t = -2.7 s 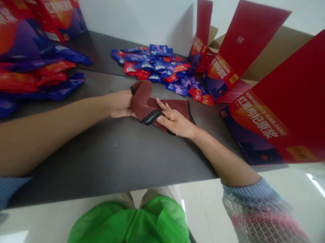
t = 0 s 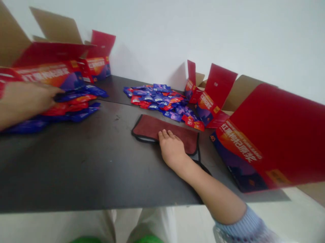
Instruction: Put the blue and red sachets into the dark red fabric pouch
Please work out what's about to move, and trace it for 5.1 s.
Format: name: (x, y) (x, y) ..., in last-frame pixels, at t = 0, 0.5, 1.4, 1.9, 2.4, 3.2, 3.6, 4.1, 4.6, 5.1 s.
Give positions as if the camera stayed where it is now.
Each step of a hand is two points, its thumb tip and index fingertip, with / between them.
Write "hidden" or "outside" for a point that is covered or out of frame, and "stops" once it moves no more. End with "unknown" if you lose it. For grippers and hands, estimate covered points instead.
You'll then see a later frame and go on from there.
dark red fabric pouch: (166, 133) (167, 138) (167, 134) (178, 135) (165, 123) (167, 127) (168, 127) (160, 139) (179, 136) (179, 136)
blue sachet: hidden hidden hidden (144, 126) (146, 132) (146, 137) stops
right hand: (166, 141)/(161, 133) (166, 147)/(162, 149) (174, 133)/(166, 123) (164, 132)/(166, 120) (179, 121)/(172, 117) (161, 129)/(152, 126) (162, 128)/(153, 125) (148, 146)/(145, 130) (161, 131)/(159, 130) (160, 128)/(160, 129)

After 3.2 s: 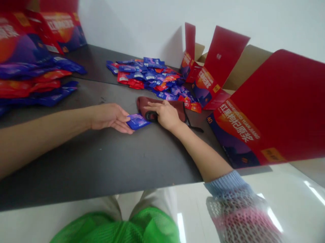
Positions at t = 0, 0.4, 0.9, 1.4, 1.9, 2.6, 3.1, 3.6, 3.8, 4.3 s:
dark red fabric pouch: (161, 109) (162, 110) (154, 123) (174, 119) (174, 120) (149, 124) (161, 121) (157, 115) (151, 122) (169, 115)
blue sachet: (138, 122) (136, 121) (137, 121) (138, 120) (136, 120) (132, 120) (129, 120) (135, 120) stops
left hand: (131, 122)/(133, 125) (131, 119)/(134, 122) (129, 121)/(133, 120) (131, 119)/(135, 123) (130, 118)/(133, 120) (127, 120)/(131, 117) (132, 118)/(129, 119) (130, 119)/(136, 118) (127, 120)/(133, 116) (131, 117)/(135, 119)
right hand: (155, 112)/(144, 109) (156, 112)/(146, 108) (141, 131)/(136, 115) (154, 115)/(152, 113) (153, 111)/(153, 113) (129, 139)/(118, 124) (148, 120)/(140, 116) (152, 113)/(139, 107) (142, 122)/(128, 116) (158, 112)/(148, 107)

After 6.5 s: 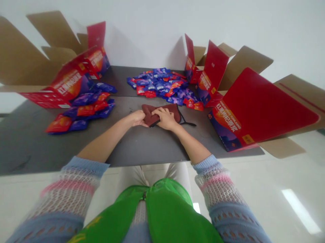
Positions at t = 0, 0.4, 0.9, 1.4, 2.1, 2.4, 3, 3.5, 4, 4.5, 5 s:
dark red fabric pouch: (160, 114) (177, 113) (165, 117) (181, 113) (161, 117) (177, 111) (159, 119) (180, 111) (161, 116) (176, 112) (165, 114)
blue sachet: (155, 118) (155, 118) (150, 121) (158, 117) (156, 117) (156, 117) (156, 117) (156, 117) (156, 117) (155, 118) (152, 121)
right hand: (156, 122)/(152, 116) (170, 113)/(166, 111) (156, 120)/(155, 113) (167, 112)/(168, 108) (153, 123)/(151, 113) (166, 113)/(167, 107) (154, 122)/(149, 116) (170, 111)/(170, 105) (159, 117)/(153, 112) (168, 112)/(165, 107) (162, 115)/(156, 107)

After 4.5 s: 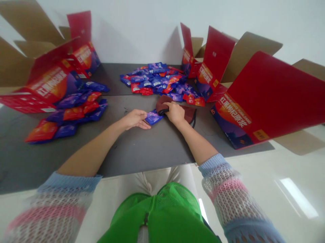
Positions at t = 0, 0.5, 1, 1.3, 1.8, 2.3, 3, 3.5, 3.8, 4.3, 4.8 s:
dark red fabric pouch: (175, 110) (163, 113) (177, 110) (177, 107) (161, 113) (175, 106) (172, 110) (162, 113) (168, 111) (174, 108) (172, 110)
right hand: (166, 111)/(163, 105) (160, 114)/(153, 105) (167, 110)/(163, 105) (172, 106)/(169, 98) (159, 116)/(151, 111) (169, 106)/(165, 100) (167, 111)/(161, 107) (160, 115)/(152, 111) (163, 114)/(156, 109) (169, 109)/(164, 104) (164, 111)/(160, 107)

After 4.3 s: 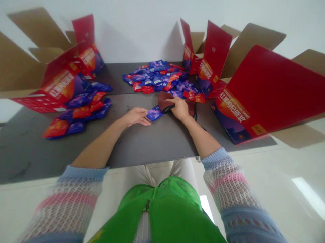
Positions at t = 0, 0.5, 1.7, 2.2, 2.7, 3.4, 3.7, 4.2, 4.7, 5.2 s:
dark red fabric pouch: (175, 105) (173, 107) (177, 107) (175, 106) (171, 111) (165, 109) (173, 106) (179, 103) (163, 111) (176, 106)
right hand: (169, 105)/(165, 101) (165, 108)/(161, 104) (170, 105)/(165, 102) (170, 105)/(166, 99) (163, 112)/(160, 106) (163, 110)/(156, 105) (165, 109)/(161, 103) (175, 103)/(170, 97) (160, 115)/(152, 110) (168, 107)/(165, 102)

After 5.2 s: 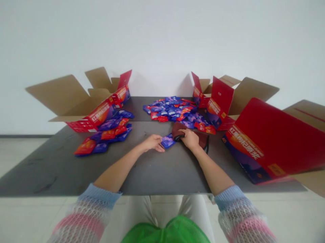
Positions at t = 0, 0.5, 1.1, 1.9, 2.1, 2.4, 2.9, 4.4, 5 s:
dark red fabric pouch: (188, 135) (181, 136) (175, 141) (182, 137) (174, 141) (182, 138) (183, 137) (190, 137) (180, 142)
right hand: (181, 135)/(178, 131) (180, 138)/(173, 133) (172, 144)/(164, 139) (181, 138)/(174, 131) (172, 143)/(166, 134) (178, 140)/(172, 133) (183, 134)/(177, 135) (184, 137)/(182, 126) (175, 142)/(170, 136)

